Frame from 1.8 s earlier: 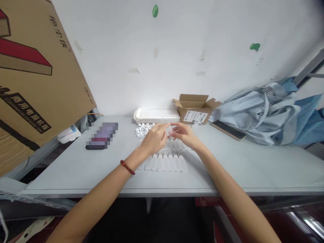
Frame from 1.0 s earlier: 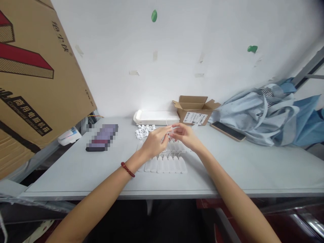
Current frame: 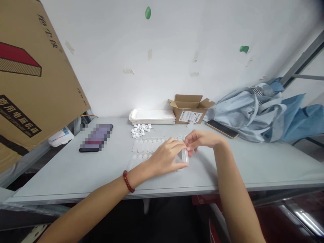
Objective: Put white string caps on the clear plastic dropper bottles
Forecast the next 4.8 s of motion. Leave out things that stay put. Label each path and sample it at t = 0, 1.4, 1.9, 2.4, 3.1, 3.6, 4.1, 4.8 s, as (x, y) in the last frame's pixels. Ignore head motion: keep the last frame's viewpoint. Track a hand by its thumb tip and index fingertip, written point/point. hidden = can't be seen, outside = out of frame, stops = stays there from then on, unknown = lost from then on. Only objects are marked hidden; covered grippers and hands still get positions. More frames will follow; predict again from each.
clear plastic dropper bottle: (185, 157) (183, 163) stops
clear plastic dropper bottle: (190, 124) (191, 125) (190, 125) (186, 126) (162, 133) stops
left hand: (189, 166)/(190, 151) (147, 129)/(152, 130) (145, 131)/(150, 131) (146, 130)/(150, 130) (157, 130)/(158, 128) (159, 130)/(159, 128) (161, 130)/(161, 130) (133, 127)/(138, 125)
right hand: (187, 150)/(186, 151) (194, 125)/(193, 122) (188, 129)/(188, 128) (184, 128)/(182, 127) (163, 136)/(164, 131) (166, 133)/(167, 129) (164, 134)/(164, 129) (163, 134)/(160, 129)

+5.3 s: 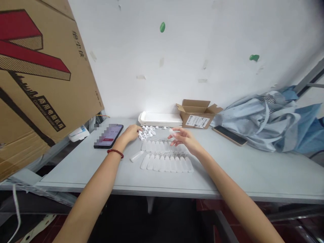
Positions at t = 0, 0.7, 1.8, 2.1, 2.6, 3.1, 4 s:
white string cap: hidden (153, 131) (167, 130) (166, 129) (167, 129) (167, 136) (168, 138)
left hand: (137, 134)/(143, 133) (155, 133)/(154, 130) (169, 130)/(169, 130) (168, 131)/(169, 131) (170, 131)/(169, 131) (168, 140)/(169, 141) (172, 136)/(165, 146)

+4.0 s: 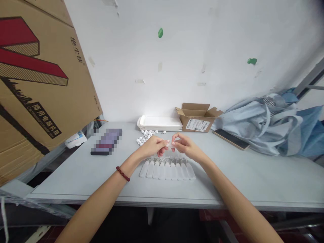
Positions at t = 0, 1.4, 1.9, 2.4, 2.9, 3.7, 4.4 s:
left hand: (172, 141)/(165, 152) (175, 144)/(172, 148) (173, 142)/(169, 141) (171, 142)/(169, 148) (170, 138)/(168, 148) (170, 137)/(169, 147) (172, 141)/(170, 144)
right hand: (172, 143)/(173, 143) (175, 137)/(177, 143) (176, 137)/(175, 138) (175, 138)/(176, 143) (174, 136)/(176, 144) (176, 133)/(177, 140) (176, 135)/(180, 143)

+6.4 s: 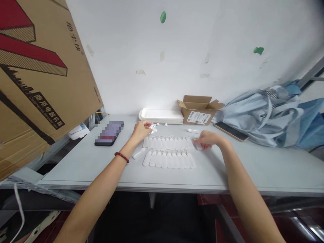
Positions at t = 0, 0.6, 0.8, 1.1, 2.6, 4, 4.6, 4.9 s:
clear plastic dropper bottle: (197, 144) (170, 135) (168, 135) (169, 133) (169, 133) (170, 134) stops
white string cap: (152, 127) (165, 129) (166, 128) (166, 128) (165, 128) (167, 128) (166, 130) (166, 132)
left hand: (152, 130)/(153, 125) (167, 129)/(167, 127) (168, 129)/(168, 127) (168, 129)/(169, 127) (167, 129)/(167, 125) (168, 129)/(168, 128) (169, 130)/(169, 131) (170, 130)/(168, 136)
right hand: (195, 143)/(203, 148) (168, 137)/(169, 138) (167, 138)/(166, 139) (169, 137)/(166, 133) (172, 133)/(173, 132) (172, 134)/(173, 133) (173, 134)/(174, 133) (174, 135)/(173, 130)

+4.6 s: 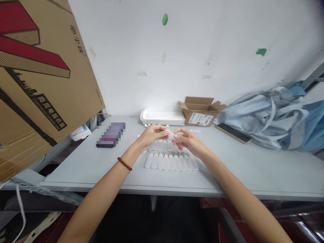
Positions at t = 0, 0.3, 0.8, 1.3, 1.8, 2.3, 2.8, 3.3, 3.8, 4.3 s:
clear plastic dropper bottle: (172, 136) (172, 134) (174, 133) (174, 135) (174, 135) (175, 135) (174, 134) (172, 133) (177, 129) (192, 132)
white string cap: (168, 132) (168, 134) (169, 133) (169, 134) (169, 135) (170, 135) (169, 134) (166, 133) (173, 128) (188, 133)
left hand: (171, 132)/(170, 133) (171, 132)/(170, 138) (171, 131)/(172, 140) (172, 138)/(172, 138) (173, 132)/(168, 143) (173, 135)/(170, 142) (171, 131)/(170, 139) (169, 130)/(166, 140) (157, 140)/(148, 144) (144, 158)/(138, 155)
right hand: (175, 136)/(175, 135) (176, 137)/(175, 132) (178, 134)/(174, 130) (178, 132)/(177, 135) (178, 133)/(176, 134) (179, 132)/(184, 139) (178, 130)/(181, 140) (174, 135)/(173, 133) (180, 131)/(179, 129) (196, 134)/(194, 132)

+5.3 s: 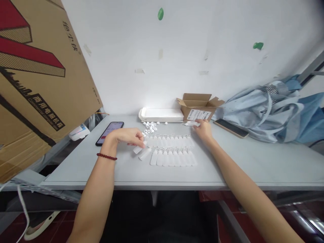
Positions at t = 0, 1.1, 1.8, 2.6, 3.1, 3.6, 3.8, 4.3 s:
clear plastic dropper bottle: (138, 149) (172, 129) (176, 127) (170, 129) (171, 129) stops
white string cap: hidden hidden (144, 126) (162, 126) (165, 127) (166, 129) stops
left hand: (144, 148)/(138, 147) (148, 153)/(141, 157) (144, 133)/(145, 132) (162, 125)/(160, 127) (165, 126)/(163, 128) (168, 127)/(165, 132) (168, 127)/(165, 134) (170, 131)/(167, 132)
right hand: (195, 126)/(195, 121) (170, 134)/(171, 133) (174, 130)/(177, 129) (172, 134)/(174, 130) stops

